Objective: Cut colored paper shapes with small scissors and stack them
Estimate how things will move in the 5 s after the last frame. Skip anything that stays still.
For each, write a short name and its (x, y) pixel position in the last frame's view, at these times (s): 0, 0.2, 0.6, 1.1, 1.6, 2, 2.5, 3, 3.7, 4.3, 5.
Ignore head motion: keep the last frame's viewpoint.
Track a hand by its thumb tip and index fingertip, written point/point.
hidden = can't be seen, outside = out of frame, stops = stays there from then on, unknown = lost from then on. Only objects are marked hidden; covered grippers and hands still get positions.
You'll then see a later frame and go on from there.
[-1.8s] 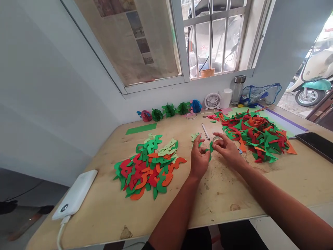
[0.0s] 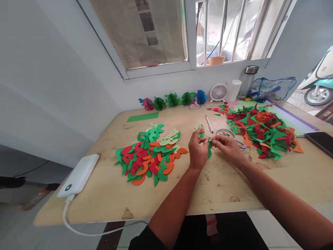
left hand: (208, 141)/(204, 128) (207, 141)/(204, 128) (208, 141)/(204, 128) (207, 142)/(206, 129) (206, 142)/(208, 130) (207, 142)/(209, 130) (206, 142)/(211, 131) (207, 141)/(206, 130) (211, 139)/(203, 130) (217, 143)/(207, 129) (217, 147)/(211, 131)
right hand: (212, 142)/(210, 144) (212, 141)/(210, 145) (213, 141)/(210, 145) (212, 142)/(210, 146) (212, 141)/(210, 145) (212, 142)/(209, 144) (213, 142)/(208, 143) (213, 141)/(210, 144) (214, 140)/(217, 147) (217, 137)/(220, 144) (219, 136)/(219, 137)

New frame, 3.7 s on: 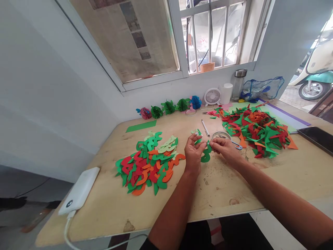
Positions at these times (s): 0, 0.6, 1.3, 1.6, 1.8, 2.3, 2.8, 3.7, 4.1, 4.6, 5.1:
green curved paper cutout: (207, 152) (210, 150) (210, 154) (210, 155) (209, 154) (207, 149) (211, 147) (209, 147) (202, 143) stops
left hand: (206, 143)/(198, 134) (212, 147)/(201, 134) (212, 151)/(205, 135) (212, 151)/(206, 135) (210, 150)/(205, 136) (208, 146)/(200, 133) (210, 145)/(199, 135) (208, 147)/(199, 136) (201, 144)/(191, 136) stops
right hand: (209, 143)/(213, 150) (211, 140)/(214, 147) (213, 139)/(213, 141) (213, 139)/(214, 142) (214, 138)/(216, 142) (210, 143)/(209, 135) (213, 140)/(213, 131) (212, 140)/(213, 132) (208, 144)/(207, 145) (207, 145)/(205, 146) (207, 145)/(205, 146)

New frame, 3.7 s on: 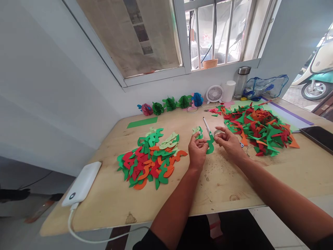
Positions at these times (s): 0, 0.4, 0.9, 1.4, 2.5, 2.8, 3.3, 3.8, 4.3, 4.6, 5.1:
green curved paper cutout: (211, 144) (204, 140) (204, 140) (204, 140) (203, 139) (202, 138) (200, 138) (202, 138) (208, 139) stops
left hand: (210, 144)/(201, 133) (202, 141)/(193, 133) (204, 141)/(194, 133) (204, 142)/(195, 133) (204, 141)/(194, 134) (204, 141)/(193, 134) (200, 141)/(190, 133) (202, 142)/(193, 131) (206, 142)/(198, 131) (206, 140)/(196, 132) (206, 139)/(199, 133)
right hand: (214, 137)/(215, 129) (210, 141)/(209, 142) (209, 142)/(207, 143) (209, 142)/(206, 143) (208, 143)/(204, 143) (208, 144)/(203, 143) (206, 147)/(200, 143) (209, 142)/(207, 144) (209, 141)/(214, 148) stops

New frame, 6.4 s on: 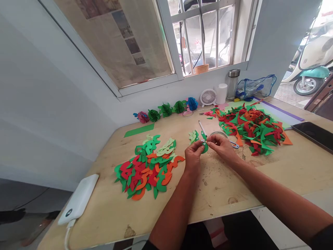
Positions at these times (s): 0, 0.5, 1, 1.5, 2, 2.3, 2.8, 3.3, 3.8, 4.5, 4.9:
green curved paper cutout: (205, 143) (206, 145) (206, 146) (206, 145) (205, 145) (206, 147) (206, 148) (202, 144) (199, 141) (203, 135) (201, 134)
left hand: (206, 146)/(204, 141) (209, 146)/(206, 142) (209, 146)/(208, 143) (207, 146)/(209, 144) (208, 145)/(205, 142) (209, 145)/(207, 144) (209, 145)/(206, 145) (205, 144)/(202, 142) (199, 144)/(198, 138) (204, 145)/(196, 135) (203, 144)/(194, 136)

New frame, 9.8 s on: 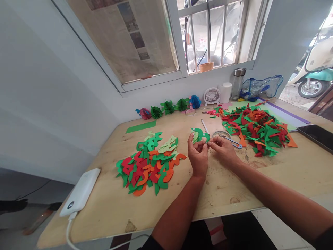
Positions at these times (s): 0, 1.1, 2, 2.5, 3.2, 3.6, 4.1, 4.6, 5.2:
green curved paper cutout: (201, 134) (203, 134) (200, 138) (205, 141) (215, 152) (212, 150) stops
left hand: (207, 143)/(194, 133) (200, 139)/(187, 134) (199, 140)/(184, 133) (205, 144)/(193, 131) (214, 149)/(202, 133) (211, 147)/(202, 133) (212, 148)/(209, 136) (212, 145)/(206, 134) (213, 147)/(204, 134)
right hand: (207, 143)/(209, 145) (208, 141)/(212, 144) (203, 151)/(203, 153) (206, 144)/(209, 149) (211, 139)/(215, 144) (216, 134)/(213, 142) (215, 141)/(216, 146) (214, 139)/(217, 145) (215, 139)/(215, 143)

